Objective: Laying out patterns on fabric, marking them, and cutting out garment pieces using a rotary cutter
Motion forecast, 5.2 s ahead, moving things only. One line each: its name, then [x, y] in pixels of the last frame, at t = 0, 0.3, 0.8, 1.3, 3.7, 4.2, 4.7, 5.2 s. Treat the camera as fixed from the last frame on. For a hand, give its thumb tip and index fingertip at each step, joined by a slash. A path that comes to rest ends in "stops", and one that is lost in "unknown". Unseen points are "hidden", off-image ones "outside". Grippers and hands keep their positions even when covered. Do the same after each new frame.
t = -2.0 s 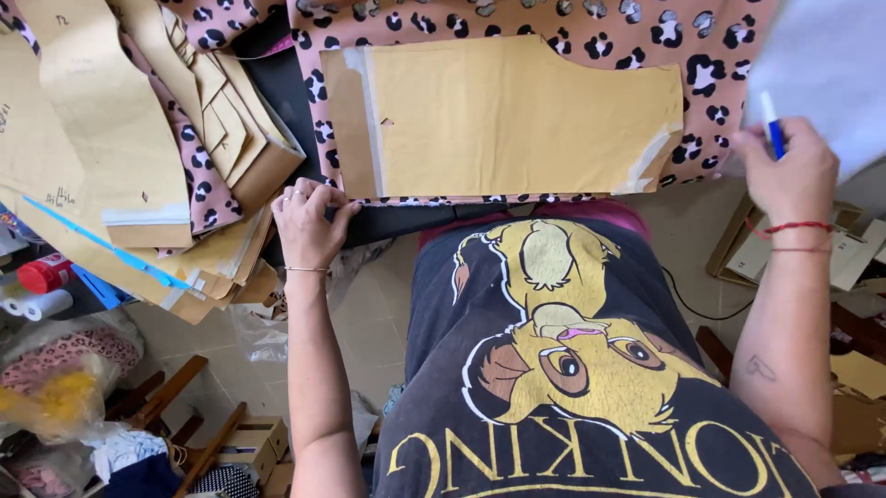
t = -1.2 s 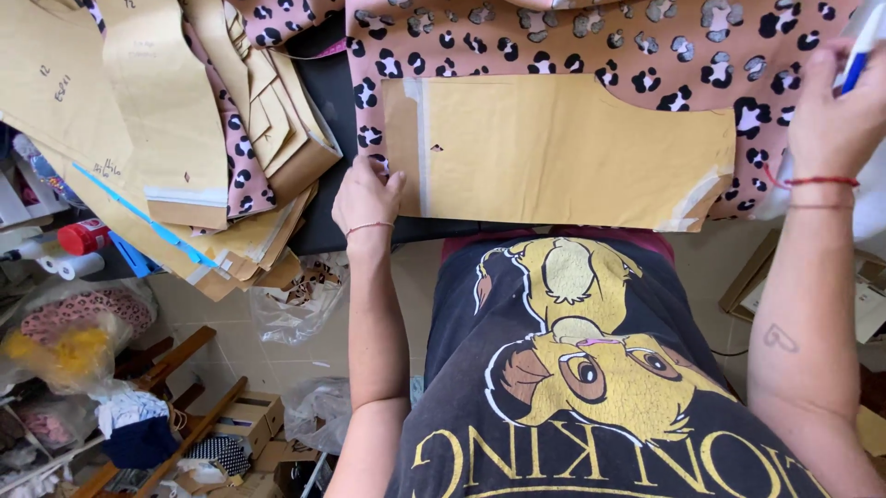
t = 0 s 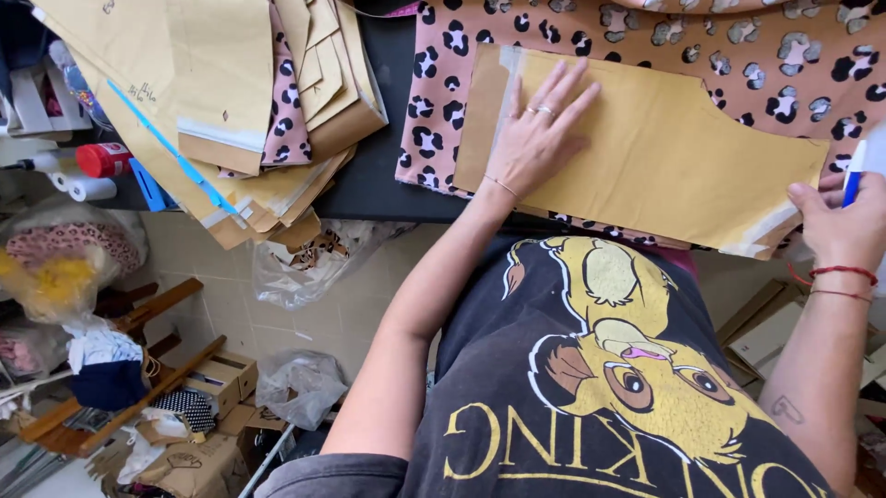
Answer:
tan paper trouser pattern with taped ends: [637, 149] [630, 148] [606, 142] [596, 143] [565, 139] [579, 147] stops
pink leopard-print fabric: [692, 48] [692, 48] [662, 49] [672, 38] [547, 1] [551, 12] [644, 16] [655, 16]
blue and white pen: [853, 180] [843, 191] [828, 189] [869, 190] hidden [755, 99] outside outside
left hand: [585, 143]/[598, 84] [455, 84]/[444, 39] [404, 135]/[403, 127] [400, 148]/[386, 149] [375, 190]/[388, 178] [342, 134]/[346, 128] outside outside
right hand: [796, 183]/[825, 190] [787, 187]/[814, 192] [771, 183]/[798, 188] [831, 168]/[837, 178] outside [736, 104]/[712, 101] [865, 72]/[883, 78] outside

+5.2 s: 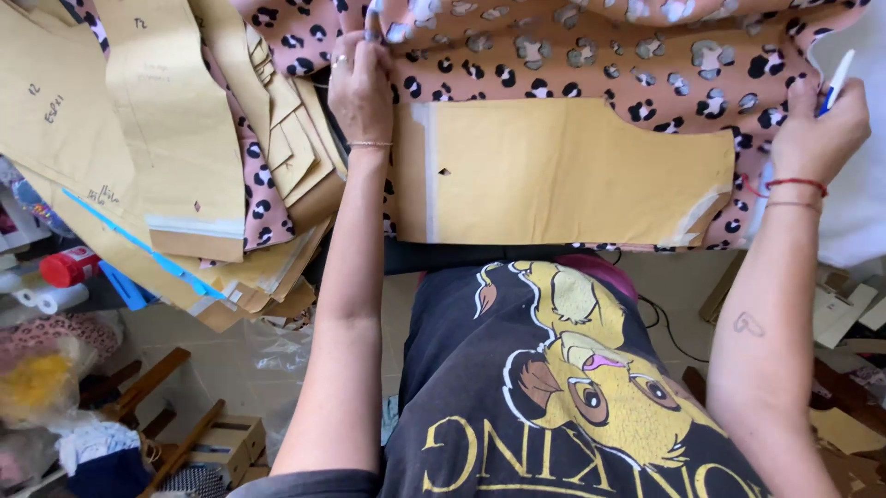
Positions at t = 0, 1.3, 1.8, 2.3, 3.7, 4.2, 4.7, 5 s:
tan paper trouser pattern with taped ends: [556, 173] [579, 171] [568, 165] [562, 161] [571, 161] [577, 148] stops
pink leopard-print fabric: [595, 62] [479, 63] stops
blue and white pen: [831, 94] [762, 182] [754, 179] [759, 178] [767, 175] [769, 175] [768, 179] [637, 198]
pink and white measuring tape: [350, 80] [350, 80] [350, 80] [350, 80] hidden hidden hidden [296, 115]
left hand: [378, 47]/[380, 61] [399, 171]/[391, 137] [411, 185]/[389, 160] [400, 165]/[387, 151] [418, 160]/[419, 146] [409, 141]/[385, 104] [266, 105]/[284, 98] [234, 147]/[233, 166]
right hand: [804, 81]/[817, 104] [734, 180]/[747, 188] [726, 173]/[739, 181] [723, 174]/[736, 174] [721, 169]/[743, 172] [724, 168]/[745, 171] [727, 166]/[745, 170] [731, 171]/[729, 169]

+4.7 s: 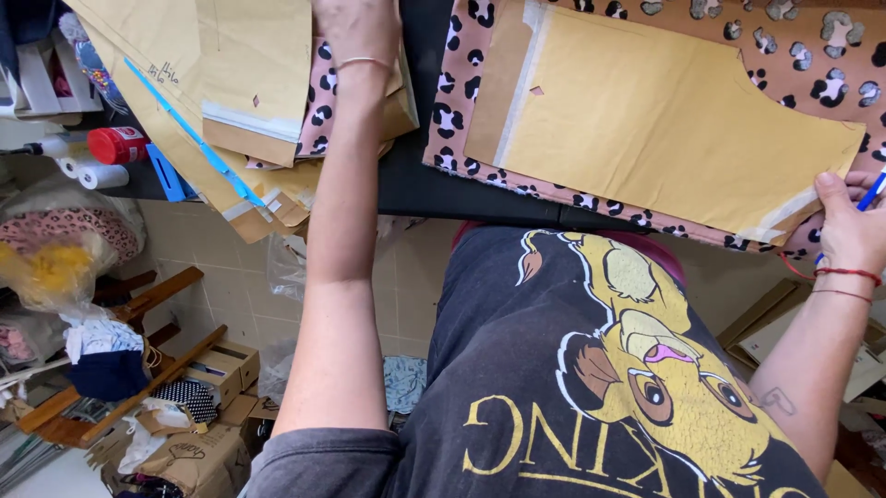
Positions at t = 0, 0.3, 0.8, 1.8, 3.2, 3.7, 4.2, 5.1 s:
tan paper trouser pattern with taped ends: [653, 122] [658, 123] [622, 102] stops
blue and white pen: [871, 194] [731, 179] [378, 144] [461, 191] [671, 151] [568, 122] [573, 125] [495, 94]
pink and white measuring tape: hidden outside [281, 141] [381, 148] [184, 133] [220, 113] [257, 126] [255, 127]
left hand: [356, 2]/[375, 0] [333, 18]/[325, 43] [249, 123]/[244, 136] outside outside/[52, 164] [107, 49]/[74, 7] [485, 113]/[461, 118] [393, 29]/[397, 49]
right hand: [825, 172]/[844, 180] [837, 174]/[830, 174] [378, 175]/[356, 139] [460, 193]/[443, 186] [603, 184]/[593, 171] [542, 129]/[546, 142] [541, 135]/[539, 138] [476, 74]/[456, 64]

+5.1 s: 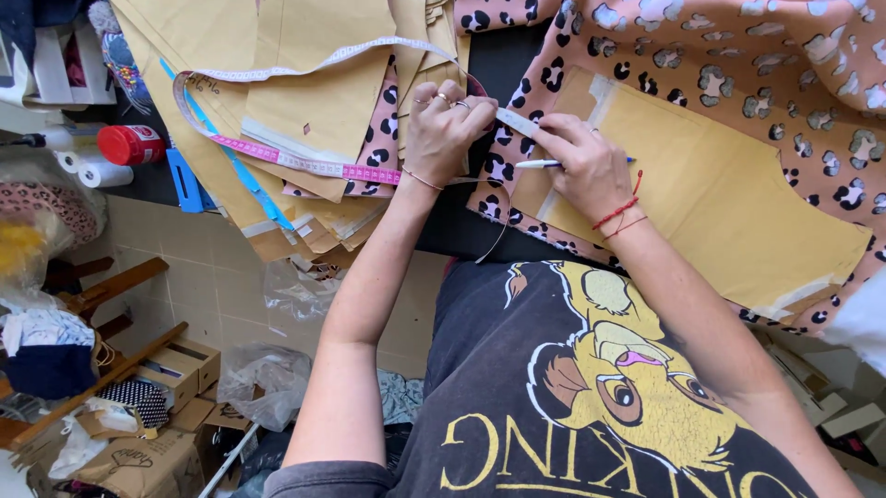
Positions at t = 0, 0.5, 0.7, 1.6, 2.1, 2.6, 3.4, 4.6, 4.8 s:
tan paper trouser pattern with taped ends: [689, 191] [689, 191] [689, 191] [689, 191] [689, 191] [694, 192] [681, 191] [709, 213] [704, 216]
blue and white pen: [568, 163] [571, 170] [571, 169] [575, 172] [568, 173] [641, 108] [634, 74] outside [881, 287]
left hand: [484, 91]/[483, 110] [492, 95]/[476, 114] [493, 119]/[507, 112] [492, 131]/[505, 124] [488, 131]/[504, 116] [514, 145]/[510, 115] [523, 151]/[516, 114] [628, 211]/[648, 187] [648, 260]/[671, 209]
right hand: [551, 141]/[534, 130] [552, 144]/[533, 135] [545, 145]/[533, 134] [556, 148]/[536, 139] [556, 150]/[529, 137] [601, 135]/[638, 87] [591, 99]/[622, 89] [862, 271]/[866, 278] [821, 269]/[844, 266]

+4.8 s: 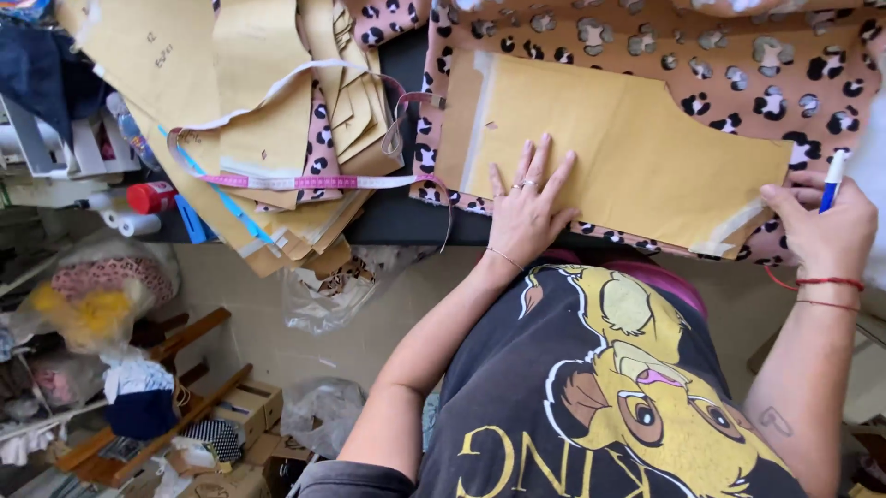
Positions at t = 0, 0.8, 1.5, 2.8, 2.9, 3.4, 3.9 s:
blue and white pen: [831, 191] [832, 156] [826, 163] [833, 169] [832, 166] [846, 164] [579, 53]
left hand: [575, 210]/[570, 154] [585, 206]/[573, 155] [580, 199]/[558, 142] [523, 123]/[500, 79] [543, 133]/[505, 85] [550, 143]/[507, 85] [544, 139]/[498, 79]
right hand: [765, 187]/[789, 178] [777, 158]/[805, 155] [775, 163]/[799, 160] [775, 172]/[806, 165] [777, 172]/[806, 164] [790, 172]/[814, 165] [562, 40]/[560, 42]

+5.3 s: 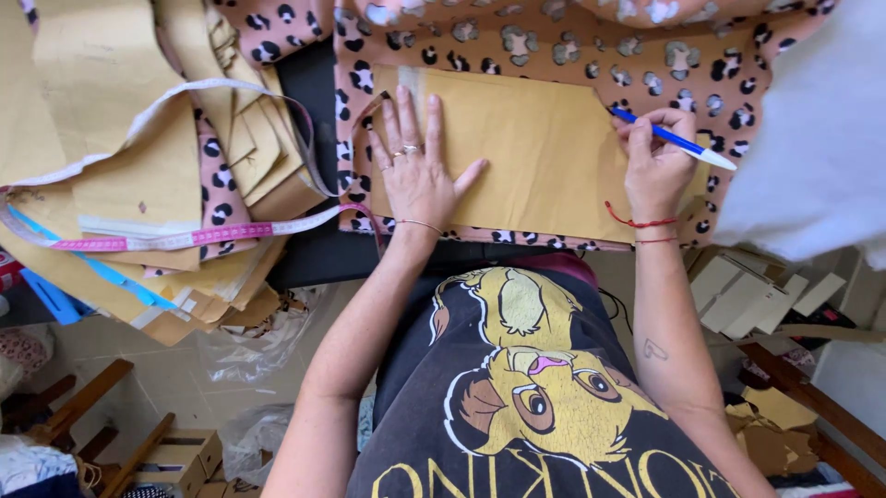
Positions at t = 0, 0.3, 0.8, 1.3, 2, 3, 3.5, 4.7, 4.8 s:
blue and white pen: [671, 138] [772, 156] [775, 190] [754, 263] [704, 245] [631, 253] [714, 245] [499, 82] [565, 93]
left hand: [490, 159]/[431, 95] [487, 160]/[450, 99] [675, 193]/[696, 163] [673, 198]/[687, 188] [554, 216]/[559, 214] [374, 219]/[391, 221] [396, 231]/[394, 233] [459, 159]/[426, 108] [459, 158]/[427, 106]
right hand: [648, 118]/[650, 120] [735, 140]/[740, 141] [756, 170]/[754, 158] [741, 238]/[736, 232] [664, 232]/[657, 226] [597, 256]/[590, 257] [668, 234]/[654, 229] [468, 76]/[467, 76] [533, 84]/[532, 83]

